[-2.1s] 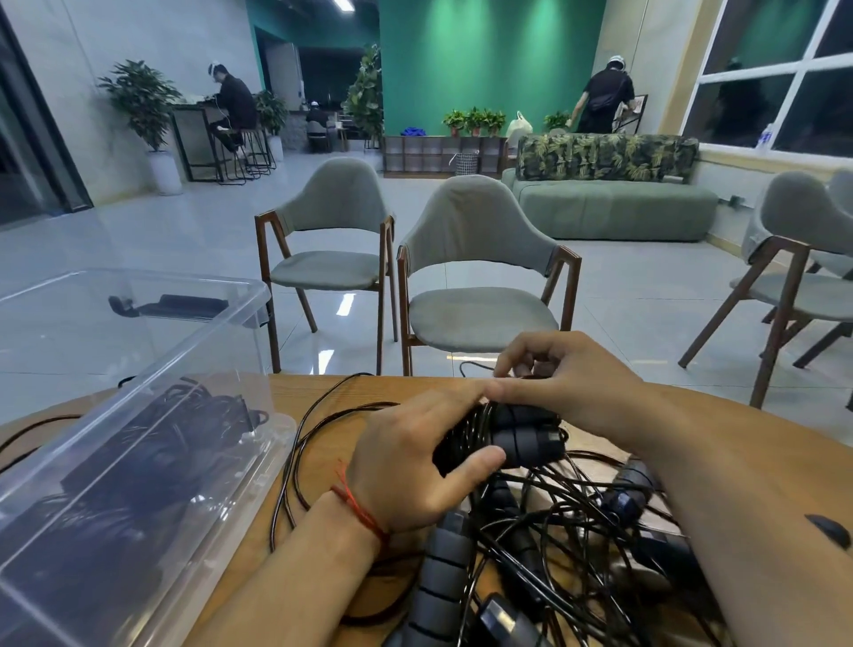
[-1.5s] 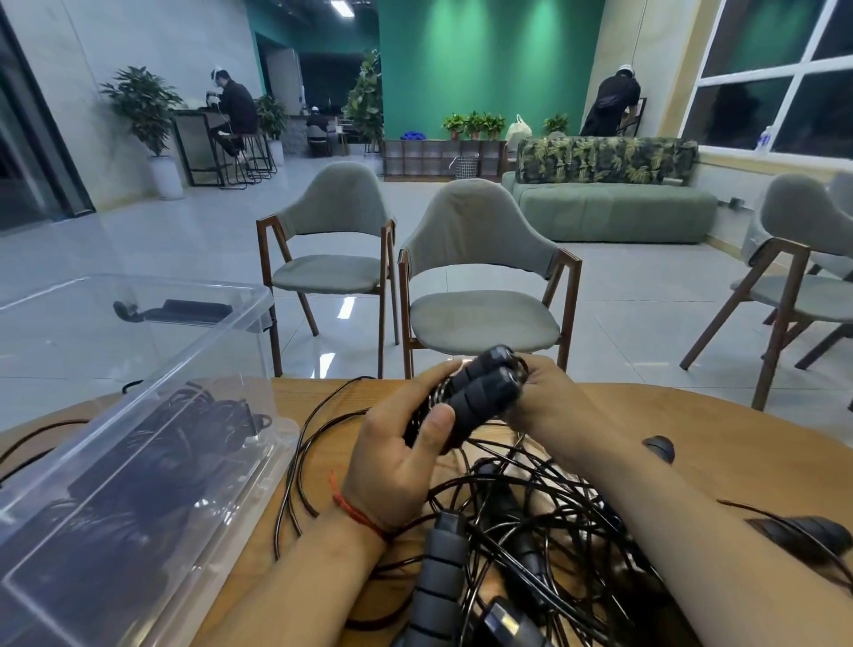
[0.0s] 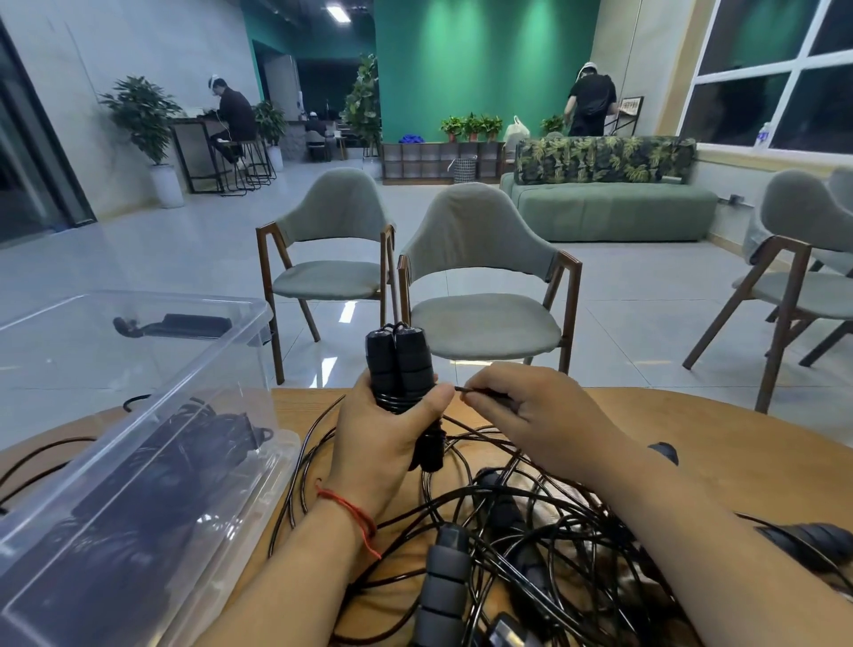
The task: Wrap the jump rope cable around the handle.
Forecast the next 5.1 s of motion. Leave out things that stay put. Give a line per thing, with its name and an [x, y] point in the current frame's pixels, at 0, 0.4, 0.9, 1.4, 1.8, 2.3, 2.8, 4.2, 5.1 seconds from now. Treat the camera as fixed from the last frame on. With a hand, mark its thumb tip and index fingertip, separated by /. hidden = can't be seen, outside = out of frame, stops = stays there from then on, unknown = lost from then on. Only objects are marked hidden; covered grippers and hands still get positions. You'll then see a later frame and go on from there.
black jump rope with cable wound around its handles: [404, 394] [369, 349] [345, 318] outside [344, 163] [395, 338] [392, 385] [428, 373] [440, 378]
left hand: [452, 388]/[427, 371] [412, 329]/[391, 317] [387, 290]/[360, 291] outside [403, 152]/[365, 138] [442, 336]/[412, 317] [413, 364]/[389, 361] [455, 391]/[430, 355] [413, 364]/[474, 392]
right hand: [474, 400]/[465, 401] [529, 370]/[517, 368] [564, 395]/[551, 394] [578, 405]/[593, 382] [508, 323]/[500, 294] [454, 330]/[445, 346] [418, 405]/[420, 378] [453, 387]/[435, 380] [474, 364]/[456, 386]

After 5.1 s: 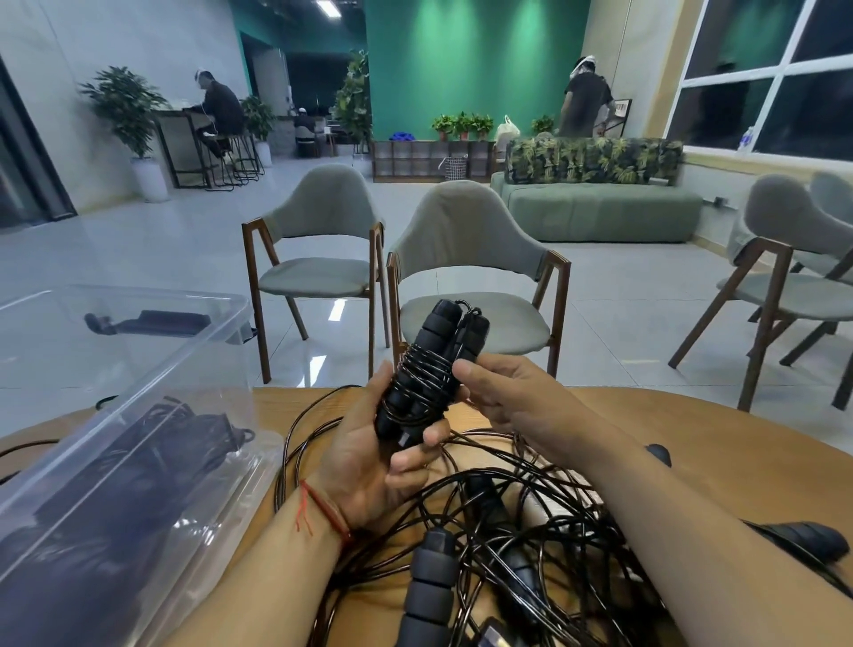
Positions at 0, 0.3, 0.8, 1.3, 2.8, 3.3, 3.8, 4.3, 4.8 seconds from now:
black jump rope with cable wound around its handles: [426, 376] [431, 372] [435, 366] [424, 380] [440, 366] [433, 377] [440, 412] [443, 411] [429, 383]
left hand: [398, 362]/[462, 391] [408, 370]/[445, 379] [451, 399]/[416, 344] [386, 366]/[461, 397] [446, 401]/[409, 347] [372, 368]/[442, 390] [418, 383]/[425, 361] [423, 385]/[422, 366] [447, 403]/[425, 354]
right hand: [462, 362]/[443, 384] [464, 363]/[456, 380] [449, 355]/[443, 349] [454, 366]/[436, 370] [450, 354]/[452, 371] [460, 382]/[450, 376] [451, 400]/[438, 393] [457, 388]/[447, 397] [453, 387]/[451, 382]

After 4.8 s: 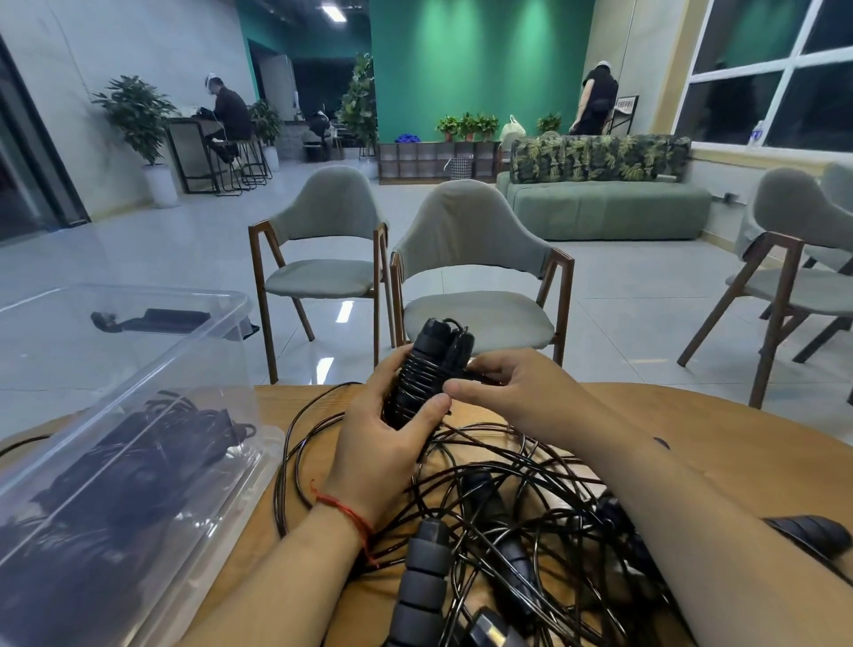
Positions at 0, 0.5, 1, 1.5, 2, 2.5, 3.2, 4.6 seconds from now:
black jump rope with cable wound around its handles: [426, 378] [428, 364] [430, 388] [426, 399] [398, 387] [380, 387] [391, 378] [249, 209]
left hand: [443, 397]/[422, 348] [436, 393]/[410, 329] [410, 366]/[446, 368] [410, 379]/[434, 370] [398, 376]/[376, 354] [388, 363]/[360, 367] [379, 343]/[411, 346] [293, 197]/[289, 164]
right hand: [450, 381]/[449, 377] [428, 361]/[426, 355] [454, 351]/[441, 369] [447, 367]/[442, 388] [451, 388]/[449, 384] [404, 439]/[393, 359] [416, 406]/[407, 350] [349, 185]/[329, 216]

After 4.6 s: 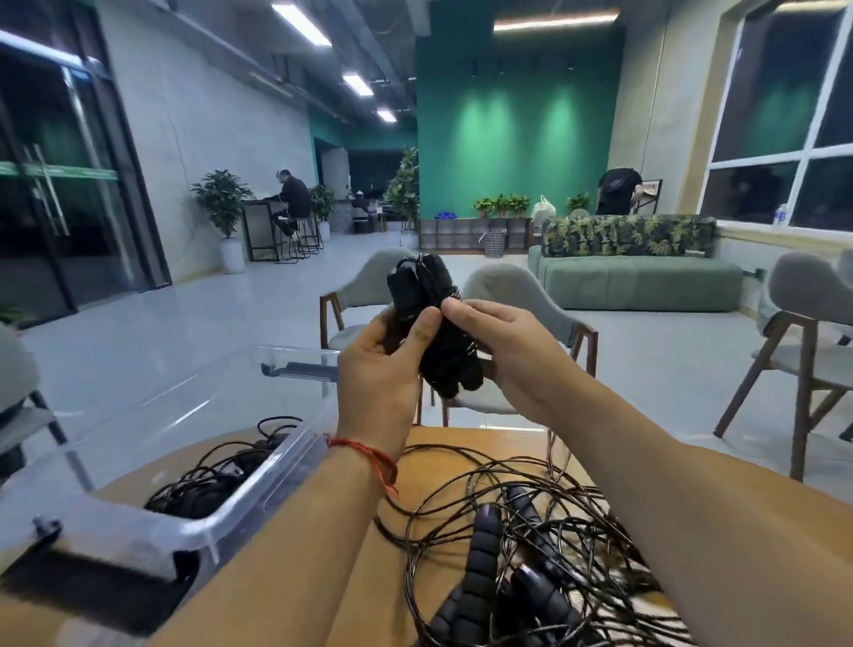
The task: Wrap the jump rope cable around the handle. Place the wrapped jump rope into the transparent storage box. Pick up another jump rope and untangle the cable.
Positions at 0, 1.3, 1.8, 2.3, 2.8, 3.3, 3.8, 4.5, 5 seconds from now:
black jump rope with cable wound around its handles: [436, 327] [271, 416] [276, 423] [277, 433] [258, 434] stops
left hand: [433, 313]/[426, 295] [169, 446]/[178, 444] [168, 450]/[182, 460] [181, 457]/[191, 450] [205, 435]/[194, 434] [340, 382]/[343, 377] [557, 604]/[543, 583] [525, 547]/[546, 541] outside
right hand: [454, 304]/[437, 315] [254, 408]/[278, 375] [275, 398]/[278, 389] [279, 424]/[277, 404] [284, 400]/[277, 378] [373, 373]/[367, 340] [628, 535]/[614, 546] outside/[628, 550] [655, 620]/[666, 600]

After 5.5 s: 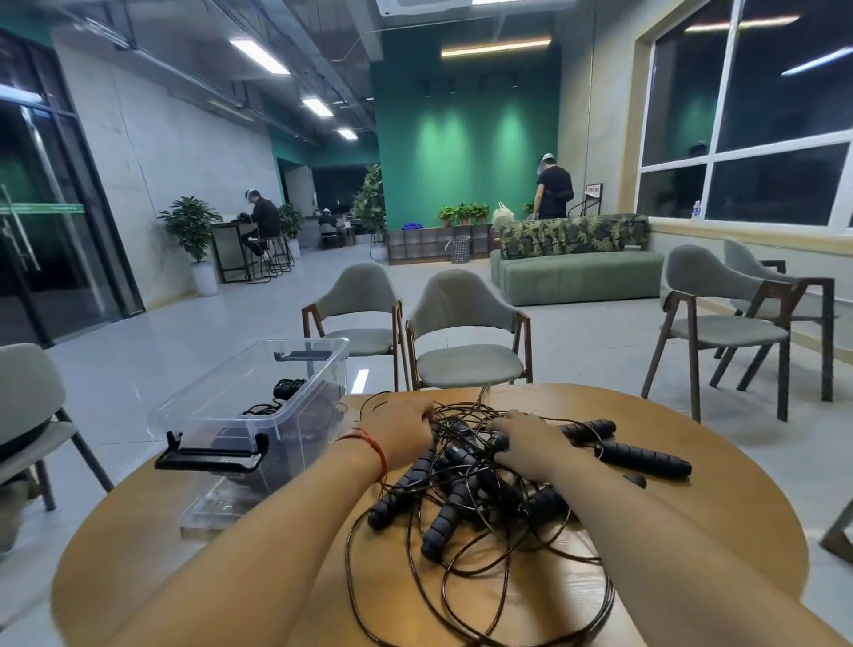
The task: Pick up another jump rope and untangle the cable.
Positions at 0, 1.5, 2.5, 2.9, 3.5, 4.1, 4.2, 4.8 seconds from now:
black jump rope with loose tangled cable: [496, 442] [503, 419] [470, 369] [530, 440] [538, 415] [533, 363] [520, 361] [527, 387]
left hand: [427, 418]/[432, 428] [375, 425]/[378, 433] [456, 398]/[452, 371] [418, 318]/[435, 333] [419, 384]/[392, 373] [439, 482]/[430, 456] [463, 459]/[470, 427] [441, 378]/[444, 406]
right hand: [496, 451]/[488, 425] [475, 361]/[467, 363] [458, 289]/[448, 317] [469, 412]/[464, 391] [474, 378]/[472, 388] [495, 295]/[490, 315] [492, 288]/[487, 308] [483, 328]/[482, 335]

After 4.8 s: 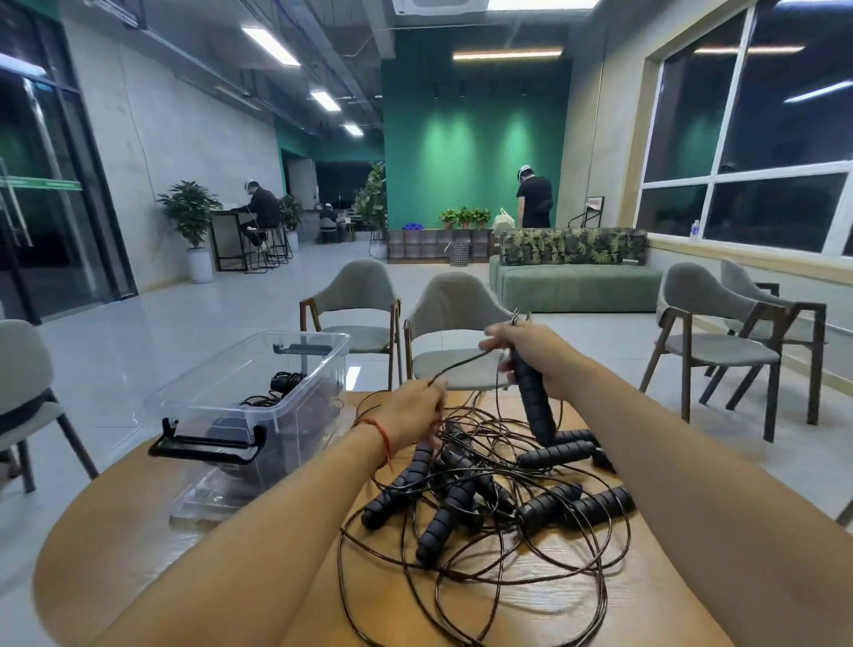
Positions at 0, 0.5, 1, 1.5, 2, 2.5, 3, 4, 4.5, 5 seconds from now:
black jump rope with loose tangled cable: [532, 394] [521, 423] [510, 357] [507, 344] [526, 387] [475, 420] [491, 363] [496, 391] [477, 284] [457, 282]
left hand: [445, 379]/[447, 408] [416, 315]/[410, 303] [487, 484]/[485, 492] [506, 517]/[497, 521] [403, 397]/[404, 408] [416, 310]/[421, 311] [374, 365]/[385, 344] [423, 267]/[413, 263] [468, 369]/[460, 369] [425, 336]/[427, 351]
right hand: [491, 333]/[489, 339] [463, 360]/[465, 381] [500, 283]/[490, 298] [515, 273]/[507, 288] [495, 323]/[489, 338] [427, 354]/[426, 380] [486, 286]/[475, 299] [459, 320]/[457, 342] [461, 206]/[456, 223] [443, 234]/[438, 246]

